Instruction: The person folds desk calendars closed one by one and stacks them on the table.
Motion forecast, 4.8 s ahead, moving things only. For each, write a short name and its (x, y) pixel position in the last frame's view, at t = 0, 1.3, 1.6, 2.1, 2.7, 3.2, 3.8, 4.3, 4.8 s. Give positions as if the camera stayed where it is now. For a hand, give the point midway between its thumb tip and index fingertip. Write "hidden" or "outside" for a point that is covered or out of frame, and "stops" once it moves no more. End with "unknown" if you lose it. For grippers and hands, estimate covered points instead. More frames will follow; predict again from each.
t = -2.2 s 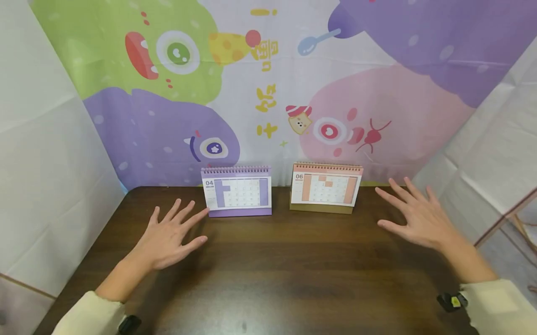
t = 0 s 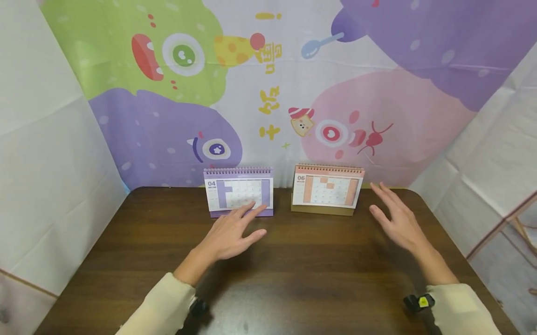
left hand: (263, 216) (279, 207) (282, 205) (286, 201) (289, 198) (292, 194) (292, 190) stops
right hand: (363, 193) (365, 183) (365, 181) (365, 179) (367, 177) (366, 176) (363, 176) stops

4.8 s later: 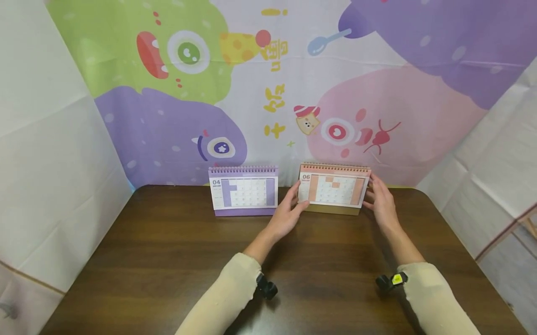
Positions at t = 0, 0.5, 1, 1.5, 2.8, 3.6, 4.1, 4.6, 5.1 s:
right hand: (367, 174) (367, 174) (368, 175) (369, 178) (372, 181) (369, 181) (367, 182) (367, 187) (363, 193)

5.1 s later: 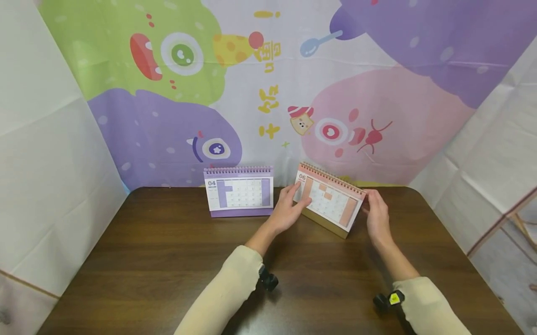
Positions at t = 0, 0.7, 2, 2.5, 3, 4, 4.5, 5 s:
left hand: (301, 188) (299, 190) (300, 190) (302, 190) (304, 190) (310, 180) (316, 180) (320, 178)
right hand: (357, 191) (360, 189) (358, 196) (356, 198) (356, 199) (362, 203) (362, 211) (358, 213)

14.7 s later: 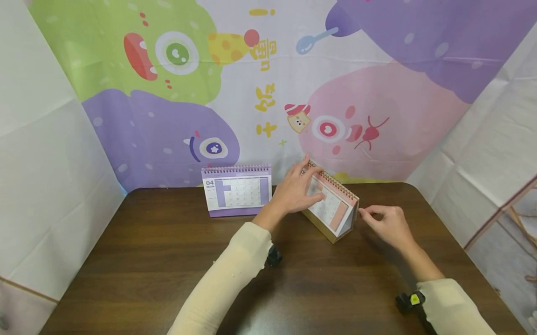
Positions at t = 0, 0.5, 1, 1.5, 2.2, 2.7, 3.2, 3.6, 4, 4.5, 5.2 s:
left hand: (318, 180) (318, 180) (318, 181) (318, 181) (319, 182) (318, 181) (315, 176) (304, 164) (294, 158) (286, 171) (282, 187)
right hand: (353, 212) (354, 210) (365, 199) (372, 184) (373, 179) (363, 176) (356, 179) (352, 185) (346, 192) (339, 200) (339, 206)

